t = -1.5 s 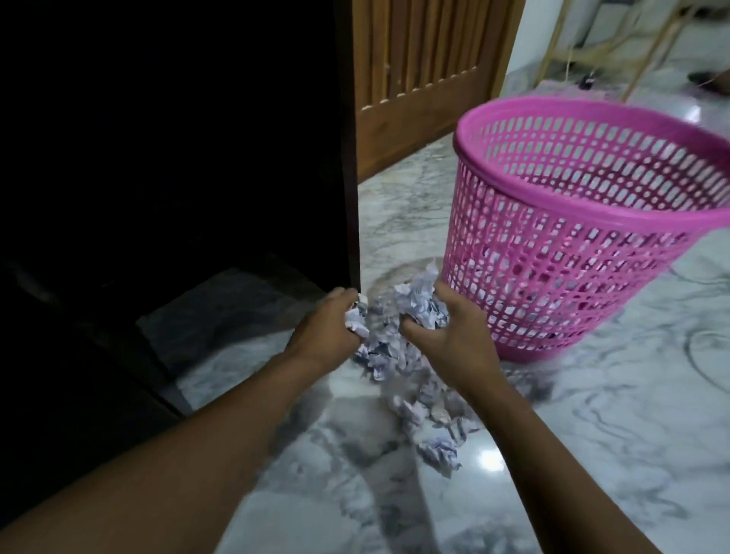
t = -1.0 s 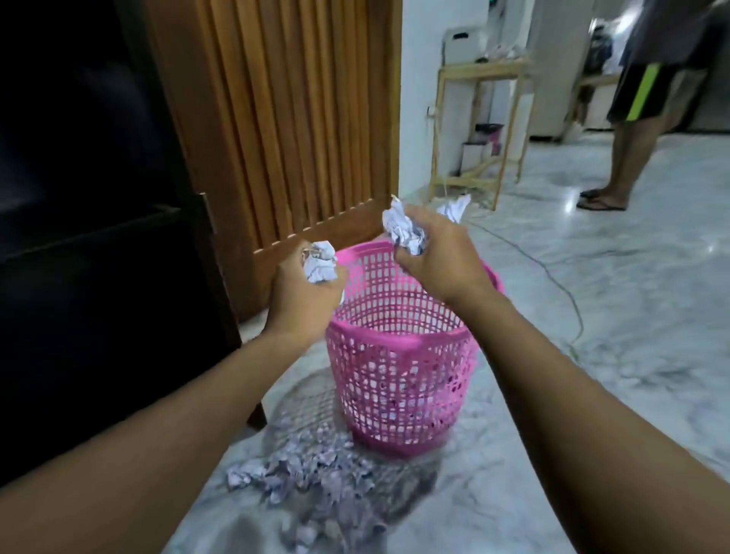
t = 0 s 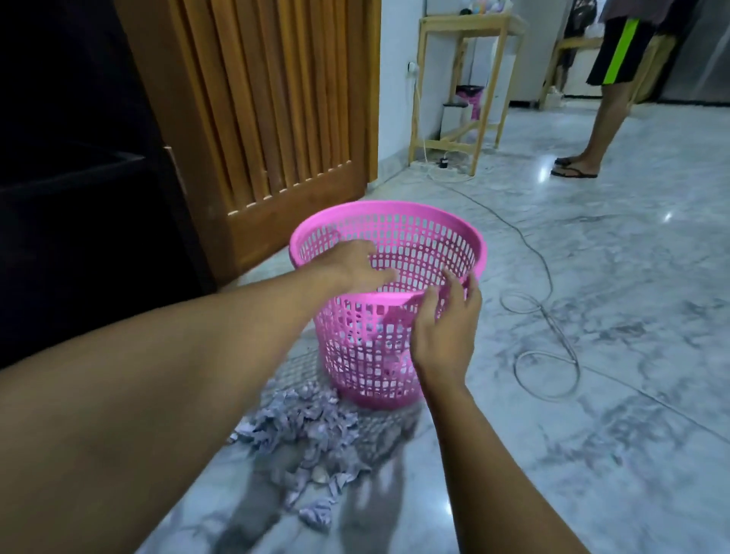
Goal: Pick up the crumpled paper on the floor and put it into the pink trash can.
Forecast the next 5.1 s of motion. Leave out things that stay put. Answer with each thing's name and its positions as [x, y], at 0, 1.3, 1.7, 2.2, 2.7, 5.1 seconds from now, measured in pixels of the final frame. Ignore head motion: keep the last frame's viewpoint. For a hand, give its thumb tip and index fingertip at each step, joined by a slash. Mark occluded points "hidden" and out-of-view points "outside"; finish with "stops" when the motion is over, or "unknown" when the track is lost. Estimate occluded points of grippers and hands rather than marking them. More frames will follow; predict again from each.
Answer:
bunch of crumpled paper: [317, 496] [322, 490] [294, 481] [240, 476] [283, 516] [264, 430]
bunch of crumpled paper: [325, 427] [325, 427] [325, 427] [325, 427] [326, 467] [322, 429]
left hand: [399, 274]/[376, 262] [326, 488]/[320, 484] [309, 481]/[300, 486] [251, 460]/[240, 473] [292, 517]/[288, 502] [276, 439]/[271, 421]
right hand: [433, 287]/[443, 269] [337, 468]/[342, 440] [318, 467]/[317, 428] [284, 472]/[293, 440] [292, 466]/[300, 456] [287, 411]/[295, 398]

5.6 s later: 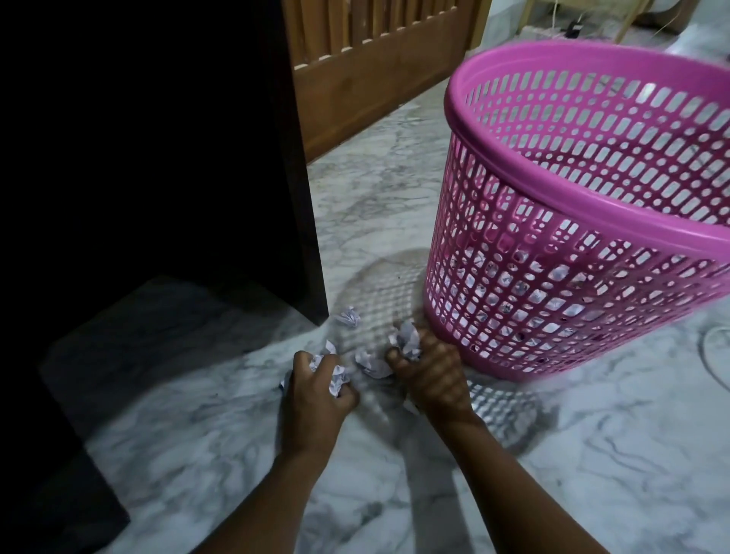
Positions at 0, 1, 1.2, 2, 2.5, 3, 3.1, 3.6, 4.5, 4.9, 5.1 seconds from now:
bunch of crumpled paper: [330, 371] [289, 334] [283, 342] [324, 406] [311, 361] [291, 373] [295, 370] [291, 344] outside [612, 197] hidden
bunch of crumpled paper: [406, 340] [346, 297] [346, 302] [384, 333] [362, 265] [336, 280] [335, 284] [373, 299] outside [683, 188] hidden
left hand: [346, 388]/[342, 363] [310, 334]/[296, 329] [301, 339]/[289, 339] [341, 433]/[333, 413] [332, 377]/[316, 368] [316, 381]/[299, 374] [318, 378]/[304, 371] [318, 355]/[301, 349] outside [656, 116]/[636, 80] [609, 104]/[596, 74]
right hand: [396, 324]/[406, 319] [330, 308]/[347, 304] [328, 310]/[348, 309] [381, 338]/[388, 345] [352, 278]/[367, 282] [323, 294]/[335, 299] [323, 296]/[338, 304] [358, 307]/[376, 310] outside/[709, 69] [706, 98]/[690, 83] [727, 137]/outside

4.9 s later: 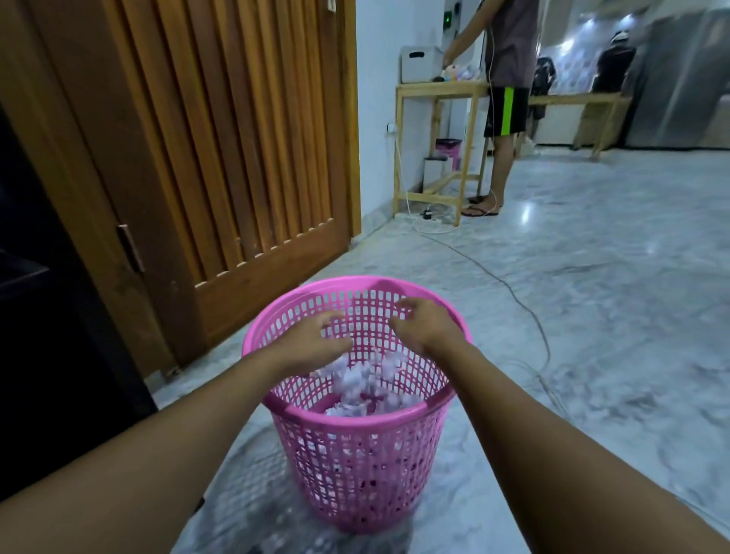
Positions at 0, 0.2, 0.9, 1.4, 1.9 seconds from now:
pink plastic trash can: [358, 406] [358, 406] [305, 448] outside outside
left hand: [351, 338]/[350, 313] [323, 337]/[325, 315] [144, 393]/[137, 368] outside outside
right hand: [389, 318]/[393, 303] [412, 333]/[426, 312] [395, 333]/[415, 357] [222, 427]/[255, 435] [150, 462]/[185, 422]

